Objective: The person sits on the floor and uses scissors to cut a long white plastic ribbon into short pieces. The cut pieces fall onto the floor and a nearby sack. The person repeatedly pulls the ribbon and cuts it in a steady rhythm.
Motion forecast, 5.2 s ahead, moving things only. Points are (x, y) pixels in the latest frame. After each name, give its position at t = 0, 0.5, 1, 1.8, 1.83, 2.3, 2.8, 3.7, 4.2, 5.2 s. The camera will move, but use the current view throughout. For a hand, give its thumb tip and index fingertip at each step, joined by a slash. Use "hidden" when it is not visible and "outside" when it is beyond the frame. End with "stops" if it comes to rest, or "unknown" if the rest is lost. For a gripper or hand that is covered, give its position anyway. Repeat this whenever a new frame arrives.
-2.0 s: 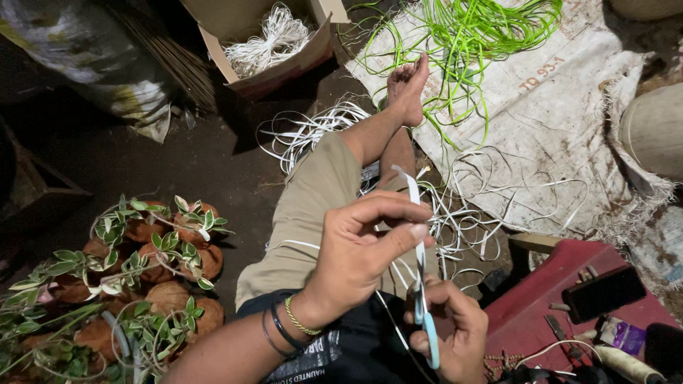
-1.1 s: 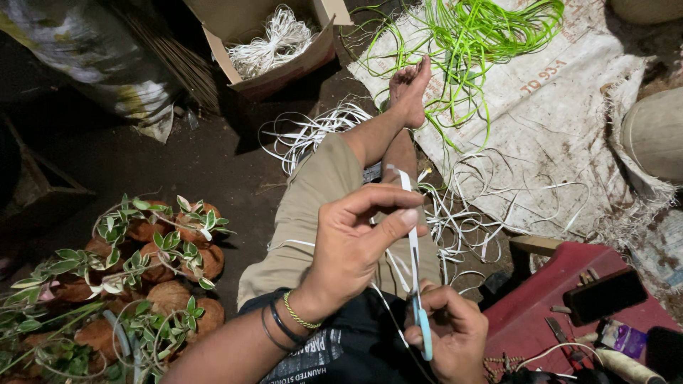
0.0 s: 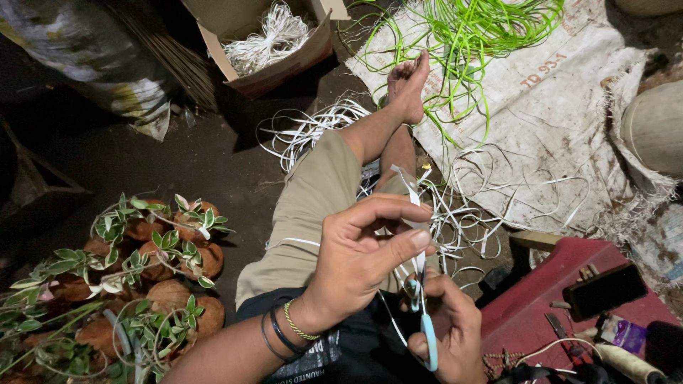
light blue handled scissors: (423, 307) (422, 309) (429, 313) stops
long white plastic ribbon: (419, 226) (413, 216) (428, 228) (431, 227) (431, 227) (427, 224) (426, 225) (427, 225) (433, 229) (428, 221)
left hand: (419, 239)/(423, 215) (412, 219)/(419, 196) (431, 249)/(436, 205) (432, 252)/(438, 205) (433, 253)/(439, 205) (430, 243)/(437, 203) (427, 241)/(433, 205) (426, 241)/(433, 205) (430, 249)/(438, 209) (427, 247)/(431, 196)
right hand: (418, 341)/(413, 298) (404, 332)/(417, 312) (425, 348)/(417, 303) (427, 352)/(423, 305) (428, 353)/(422, 306) (414, 342)/(424, 314) (425, 352)/(419, 306) (417, 348)/(425, 321) (431, 351)/(423, 304) (421, 346)/(422, 310)

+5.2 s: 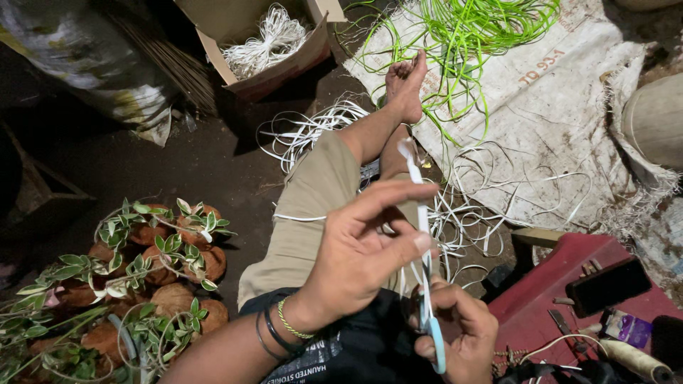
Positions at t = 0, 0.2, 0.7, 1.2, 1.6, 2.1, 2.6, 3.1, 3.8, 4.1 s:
light blue handled scissors: (429, 317) (428, 312) (428, 315) (426, 314) (429, 309) (429, 314) (424, 314) (423, 306) stops
long white plastic ribbon: (424, 220) (426, 227) (423, 224) (418, 214) (426, 228) (424, 223) (415, 213) (421, 238) (428, 230) (436, 235)
left hand: (423, 245)/(426, 195) (423, 235)/(436, 212) (421, 233)/(433, 212) (413, 222)/(424, 199) (423, 243)/(433, 219) (421, 242)/(427, 203) (416, 225)/(424, 195) (419, 228)/(434, 213) (426, 290)/(447, 202) (424, 308)/(452, 206)
right hand: (420, 345)/(421, 309) (426, 346)/(418, 298) (422, 346)/(420, 310) (409, 337)/(420, 315) (423, 340)/(419, 297) (416, 341)/(422, 312) (413, 340)/(419, 313) (416, 332)/(414, 296) (415, 328)/(419, 293) (425, 342)/(418, 284)

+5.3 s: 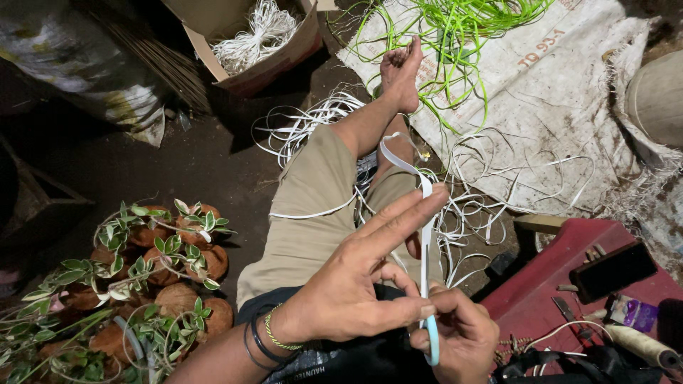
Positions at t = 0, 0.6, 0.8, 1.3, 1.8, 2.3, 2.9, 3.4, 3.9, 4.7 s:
long white plastic ribbon: (427, 231) (427, 238) (430, 237) (429, 228) (420, 224) (422, 224) (432, 223) (419, 219) (414, 219) (406, 224)
left hand: (422, 306)/(439, 201) (424, 291)/(450, 210) (427, 289)/(449, 203) (421, 278)/(446, 184) (413, 268)/(435, 179) (416, 282)/(439, 180) (428, 239)/(444, 217) (430, 229)/(441, 204) (424, 237)/(434, 216) (411, 230)/(429, 218)
right hand: (413, 336)/(421, 311) (421, 342)/(418, 299) (422, 337)/(422, 295) (424, 339)/(428, 292) (415, 331)/(420, 297) (414, 336)/(422, 286) (435, 348)/(419, 305) (421, 337)/(414, 286) (419, 346)/(415, 298) (408, 356)/(419, 321)

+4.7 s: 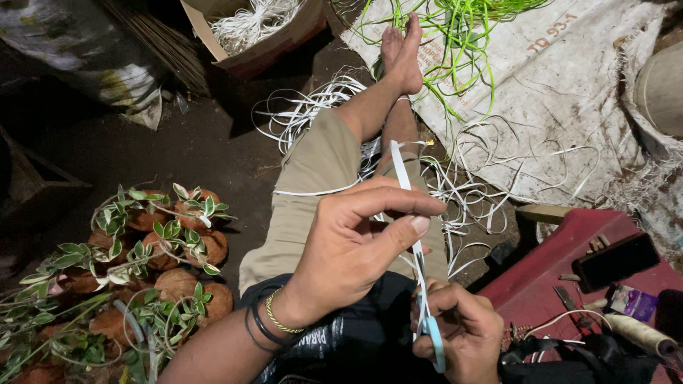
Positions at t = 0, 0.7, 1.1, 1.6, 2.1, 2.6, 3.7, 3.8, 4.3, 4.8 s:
light blue handled scissors: (427, 317) (427, 314) (429, 304) (431, 302) (434, 309) stops
left hand: (418, 221)/(437, 209) (424, 219)/(436, 206) (422, 212)/(433, 175) (429, 230)/(438, 202) (425, 219)/(441, 203) (427, 220)/(440, 205) (426, 223)/(439, 182) (430, 226)/(442, 185) (422, 222)/(439, 192) (417, 222)/(433, 195)
right hand: (410, 349)/(421, 313) (407, 340)/(426, 316) (414, 328)/(425, 305) (422, 332)/(419, 285) (426, 338)/(423, 297) (424, 341)/(428, 311) (425, 335)/(425, 293) (426, 336)/(425, 289) (424, 339)/(429, 302) (417, 338)/(430, 311)

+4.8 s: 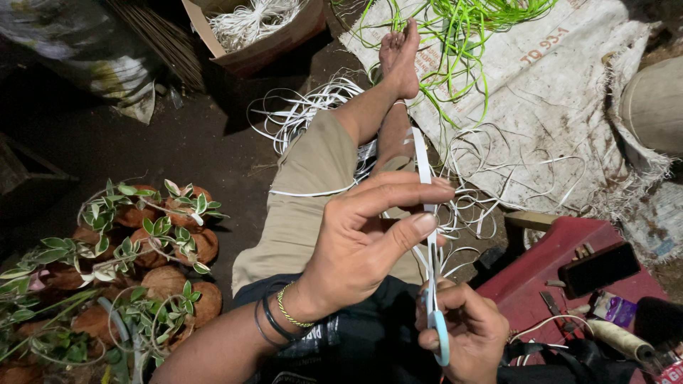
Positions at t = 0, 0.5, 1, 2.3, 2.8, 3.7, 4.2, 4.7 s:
long white plastic ribbon: (429, 209) (436, 222) (429, 206) (431, 218) (427, 206) (425, 205) (432, 220) (420, 201)
left hand: (427, 221)/(444, 196) (431, 234)/(449, 218) (427, 227)/(439, 187) (425, 229)/(439, 214) (424, 225)/(433, 189) (422, 226)/(431, 191) (431, 233)/(441, 219) (417, 207)/(430, 185)
right hand: (419, 336)/(430, 310) (432, 341)/(425, 288) (417, 333)/(427, 309) (428, 335)/(424, 291) (415, 327)/(425, 303) (413, 332)/(425, 306) (428, 337)/(423, 295) (410, 328)/(424, 306)

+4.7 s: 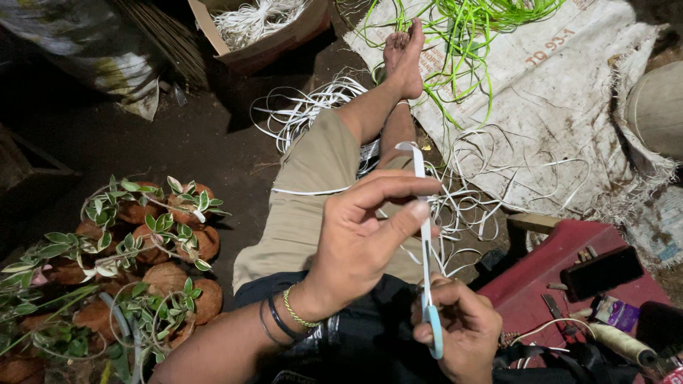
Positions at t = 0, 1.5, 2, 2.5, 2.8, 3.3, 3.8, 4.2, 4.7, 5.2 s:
long white plastic ribbon: (424, 202) (433, 221) (427, 212) (434, 218) (438, 214) (438, 209) (444, 210) (442, 209) (438, 207) (441, 204)
left hand: (421, 208)/(434, 186) (429, 231)/(444, 219) (430, 219)/(440, 196) (438, 231)/(450, 203) (436, 230)/(448, 199) (440, 227)/(451, 186) (443, 222)/(455, 193) (443, 219)/(454, 193) (436, 217)/(450, 197) (446, 224)/(451, 176)
right hand: (411, 329)/(425, 306) (425, 331)/(421, 287) (415, 330)/(425, 308) (429, 339)/(424, 290) (423, 336)/(426, 303) (426, 328)/(426, 296) (431, 333)/(427, 288) (427, 335)/(429, 302) (417, 333)/(432, 312) (427, 325)/(429, 292)

